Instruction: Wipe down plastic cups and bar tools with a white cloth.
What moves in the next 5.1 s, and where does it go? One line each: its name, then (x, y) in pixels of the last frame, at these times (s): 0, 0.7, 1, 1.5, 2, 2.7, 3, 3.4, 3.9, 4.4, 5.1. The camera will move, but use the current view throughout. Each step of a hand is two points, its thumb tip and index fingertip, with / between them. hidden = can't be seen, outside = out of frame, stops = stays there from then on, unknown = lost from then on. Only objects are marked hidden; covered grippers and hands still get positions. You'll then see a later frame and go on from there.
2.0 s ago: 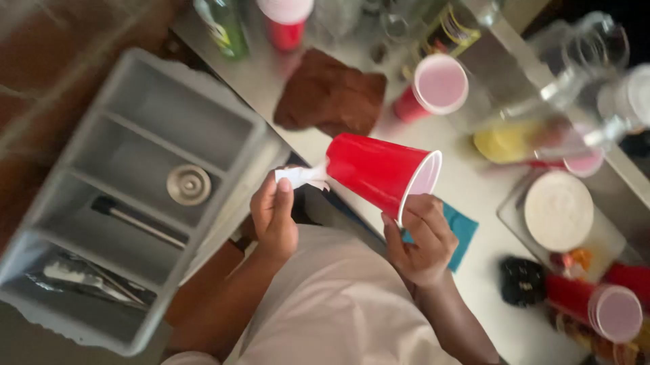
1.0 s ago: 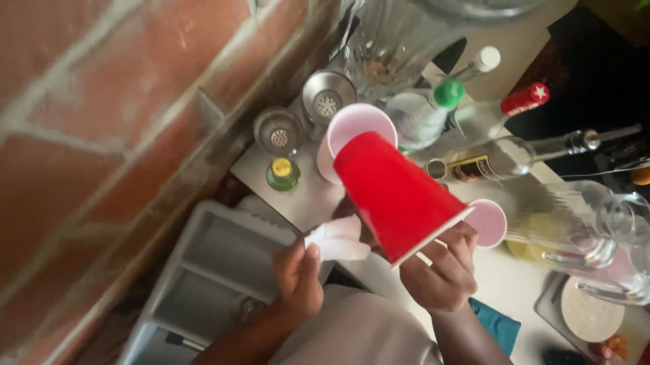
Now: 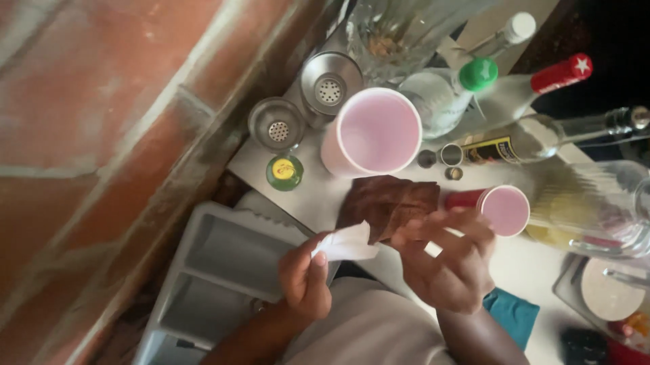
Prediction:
white cloth: (346, 243) (378, 267) (465, 308) outside outside outside outside (635, 362) (627, 345) outside outside
red plastic cup: outside outside outside outside outside (604, 358) (615, 349) (609, 351) outside outside outside
red plastic cup: (611, 350) (611, 350) (611, 350) (611, 350) (611, 350) outside outside outside outside stops
black speckled scrunchie-like object: (583, 347) (583, 347) (583, 347) (583, 347) (583, 347) (579, 336) (596, 325) stops
left hand: (318, 255)/(328, 235) (356, 268)/(368, 257) (466, 315)/(464, 300) outside outside outside outside/(625, 357) (632, 359)/(627, 346) (618, 341)/(619, 328) outside outside
right hand: (397, 225)/(404, 239) (442, 290)/(447, 292) (523, 342)/(537, 349) outside outside outside outside outside outside outside outside

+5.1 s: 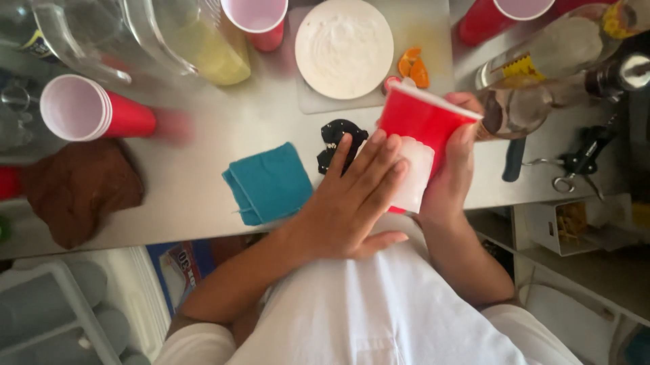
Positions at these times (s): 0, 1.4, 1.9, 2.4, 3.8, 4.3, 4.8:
white cloth: (410, 172) (322, 207) (328, 179) (344, 172) (365, 181) (345, 194) (348, 189)
red plastic cup: (421, 142) (365, 198) (357, 167) (377, 159) (393, 150) (383, 167) (386, 163)
left hand: (406, 236)/(401, 160) (362, 269)/(319, 184) (331, 223)/(317, 176) (343, 217)/(343, 184) (375, 240)/(359, 185) (372, 257)/(336, 184) (367, 264)/(344, 186)
right hand: (474, 127)/(450, 99) (365, 226)/(413, 145) (359, 197)/(391, 147) (361, 201)/(405, 128) (414, 162)/(403, 120) (429, 161)/(380, 137) (421, 160)/(385, 131)

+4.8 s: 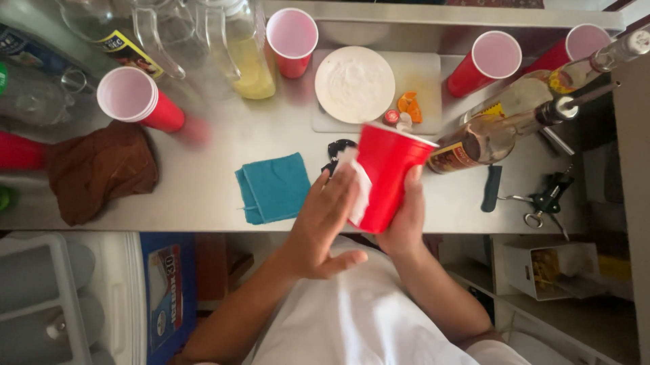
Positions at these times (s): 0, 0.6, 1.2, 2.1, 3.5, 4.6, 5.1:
white cloth: (356, 186) (341, 180) (338, 173) (353, 190) (359, 196) (360, 194) (363, 187)
red plastic cup: (386, 176) (371, 185) (360, 196) (371, 190) (380, 185) (384, 179) (382, 177)
left hand: (367, 255)/(354, 182) (349, 248)/(336, 170) (363, 255)/(337, 174) (364, 267)/(348, 189) (375, 277)/(366, 203) (374, 269)/(365, 199) (378, 271)/(361, 191)
right hand: (418, 170)/(388, 148) (413, 170)/(375, 153) (386, 178)/(355, 165) (395, 165)/(383, 138) (417, 169)/(397, 148) (414, 168)/(412, 140) (405, 176)/(406, 136)

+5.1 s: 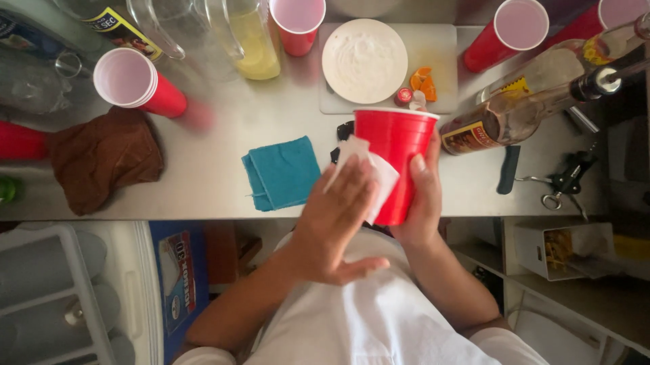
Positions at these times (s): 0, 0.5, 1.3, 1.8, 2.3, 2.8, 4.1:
white cloth: (372, 174) (357, 160) (374, 169) (377, 167) (381, 190) (381, 191) (379, 182)
red plastic cup: (392, 162) (378, 175) (393, 164) (393, 167) (412, 160) (399, 169) (391, 182)
left hand: (388, 262)/(370, 178) (380, 251)/(352, 161) (388, 244)/(371, 171) (398, 254)/(378, 173) (391, 257)/(395, 205) (402, 276)/(399, 211) (398, 262)/(396, 194)
right hand: (418, 161)/(418, 117) (384, 180)/(422, 125) (412, 159)/(438, 109) (417, 167)/(436, 117) (447, 158)/(460, 121) (449, 161)/(439, 124) (422, 165)/(423, 140)

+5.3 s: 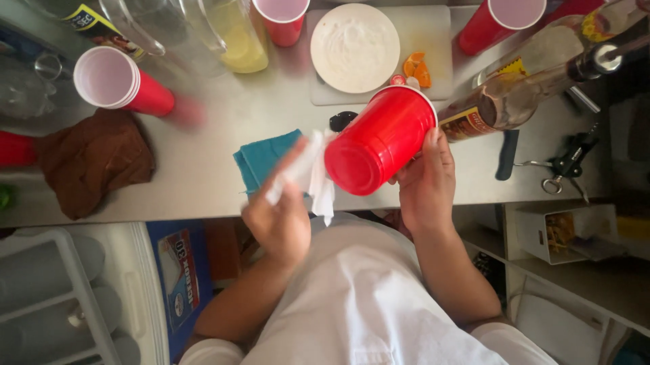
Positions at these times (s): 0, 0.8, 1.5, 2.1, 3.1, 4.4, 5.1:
white cloth: (310, 174) (306, 147) (299, 153) (294, 142) (319, 146) (321, 146) (305, 142)
red plastic cup: (381, 140) (376, 123) (389, 127) (367, 163) (374, 171) (374, 173) (377, 151)
left hand: (289, 179)/(292, 149) (319, 172)/(320, 131) (286, 142)/(306, 133) (284, 164)/(294, 130) (315, 163)/(324, 124) (344, 163)/(338, 134) (328, 152)/(332, 143)
right hand: (438, 131)/(419, 122) (429, 133)/(412, 139) (440, 143)/(413, 137) (372, 195)/(367, 192) (373, 194)/(370, 177) (381, 194)/(376, 192) (362, 184)/(365, 175)

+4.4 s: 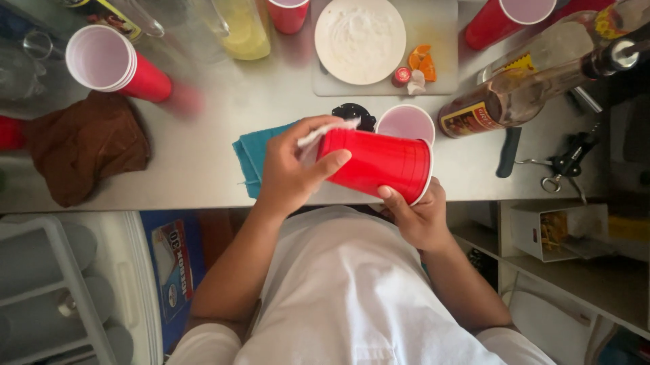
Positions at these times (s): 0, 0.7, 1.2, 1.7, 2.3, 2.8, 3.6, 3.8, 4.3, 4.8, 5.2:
white cloth: (323, 135) (305, 131) (361, 153) (381, 163) (392, 168) (383, 174) (371, 176) (388, 170) (393, 178) (369, 181) (319, 165)
red plastic cup: (376, 164) (379, 142) (381, 163) (369, 156) (380, 149) (365, 188) (371, 189) (370, 169) (373, 173) (380, 194) (374, 188)
left hand: (347, 153)/(341, 123) (329, 142)/(333, 133) (351, 174)/(356, 138) (384, 223)/(376, 142) (399, 219)/(388, 162) (358, 194)/(377, 156) (369, 199)/(368, 150) (371, 179)/(380, 149) (370, 178)/(383, 159) (370, 211)/(365, 162) (311, 179)/(329, 168)
right hand: (382, 186)/(376, 184) (363, 176)/(367, 167) (369, 190)/(361, 177) (384, 212)/(363, 172) (399, 203)/(392, 154) (377, 231)/(366, 219) (361, 241)/(352, 212) (383, 217)/(372, 199) (397, 214)/(381, 192) (414, 205)/(389, 195) (408, 199)/(393, 194)

